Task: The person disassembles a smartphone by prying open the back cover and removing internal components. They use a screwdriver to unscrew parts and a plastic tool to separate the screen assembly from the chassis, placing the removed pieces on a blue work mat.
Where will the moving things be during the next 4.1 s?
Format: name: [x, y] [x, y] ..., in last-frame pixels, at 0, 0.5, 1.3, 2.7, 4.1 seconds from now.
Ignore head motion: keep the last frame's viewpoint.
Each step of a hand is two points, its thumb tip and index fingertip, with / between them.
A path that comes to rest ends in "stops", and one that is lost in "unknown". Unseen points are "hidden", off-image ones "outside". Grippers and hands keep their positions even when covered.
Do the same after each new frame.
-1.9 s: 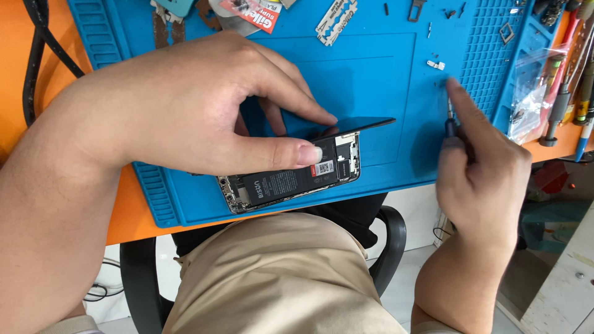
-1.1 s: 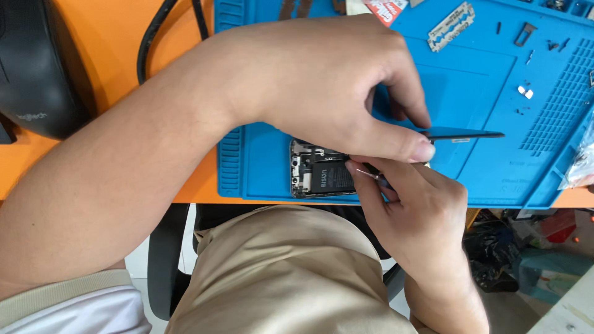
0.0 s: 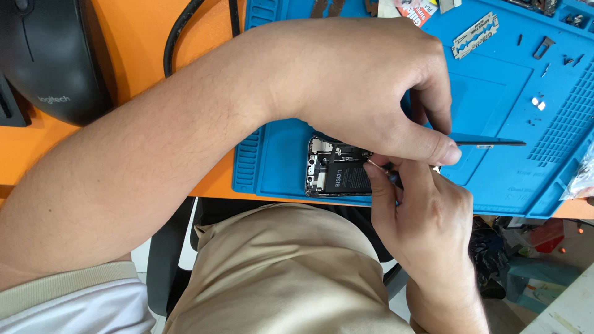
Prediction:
phone screen assembly: [461, 141] [459, 143] [451, 132] [456, 139] [453, 143]
small blue screwdriver: [394, 176] [383, 174] [572, 149] [386, 185] [387, 215]
left hand: [452, 156]/[419, 177] [449, 159]/[426, 169] [438, 149]/[437, 140] [448, 151]/[421, 165] [447, 158]/[420, 166]
right hand: [379, 170]/[387, 165] [369, 169]/[380, 163] [537, 136]/[553, 137] [370, 169]/[368, 167] [391, 169]/[394, 171]

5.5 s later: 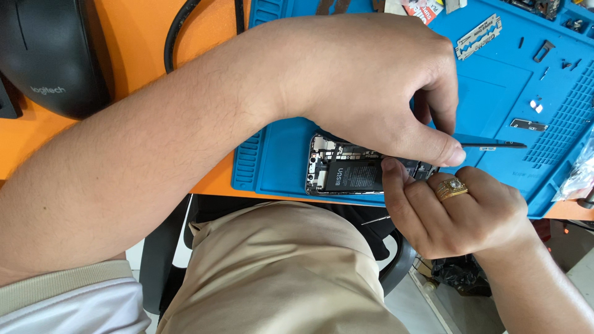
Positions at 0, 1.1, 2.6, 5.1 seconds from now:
phone screen assembly: [466, 145] [465, 145] [466, 137] [460, 125]
small blue screwdriver: [381, 219] [361, 212] [375, 219] hidden
left hand: [459, 159]/[421, 168] [451, 156]/[419, 167] [452, 147]/[425, 156] [454, 143]/[425, 144]
right hand: [391, 172]/[398, 175] [379, 165]/[358, 167] [349, 177]/[350, 177] [509, 293]/[549, 271]

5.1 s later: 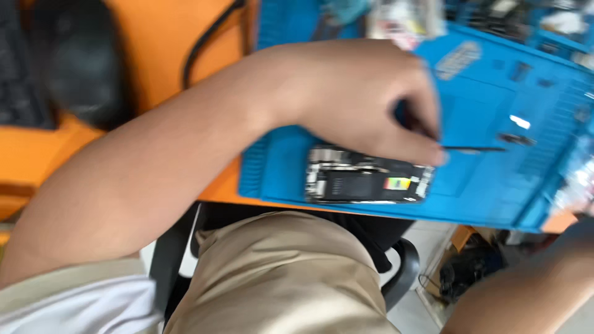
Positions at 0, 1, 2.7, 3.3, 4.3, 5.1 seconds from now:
phone screen assembly: [449, 148] [471, 162] [471, 168] [488, 163] [486, 162] [451, 113]
small blue screwdriver: hidden [387, 278] [510, 257] [399, 203] [410, 211] [398, 245]
left hand: [442, 163]/[420, 163] [465, 170]/[396, 135] [461, 180]/[441, 180] [480, 172]/[412, 132] [475, 172]/[409, 134] [492, 92]/[473, 80]
right hand: [505, 308]/[544, 288] [362, 239]/[380, 214] [472, 228]/[476, 214] [360, 185]/[361, 185] [369, 192]/[372, 178] [385, 221]/[392, 198]

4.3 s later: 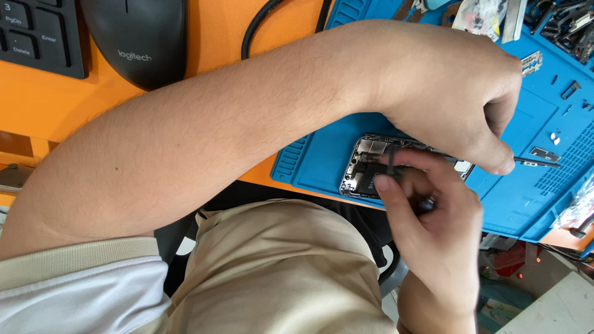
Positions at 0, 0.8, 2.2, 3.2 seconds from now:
phone screen assembly: [520, 160] [493, 105] [533, 247] [509, 202]
small blue screwdriver: [428, 203] [404, 236] outside [503, 308]
left hand: [500, 169]/[445, 123] [550, 86]/[516, 75] [473, 240]/[415, 259] [448, 223]/[447, 205]
right hand: [387, 181]/[391, 167] [393, 213]/[405, 189] [425, 300]/[456, 293] [473, 275]/[495, 268]

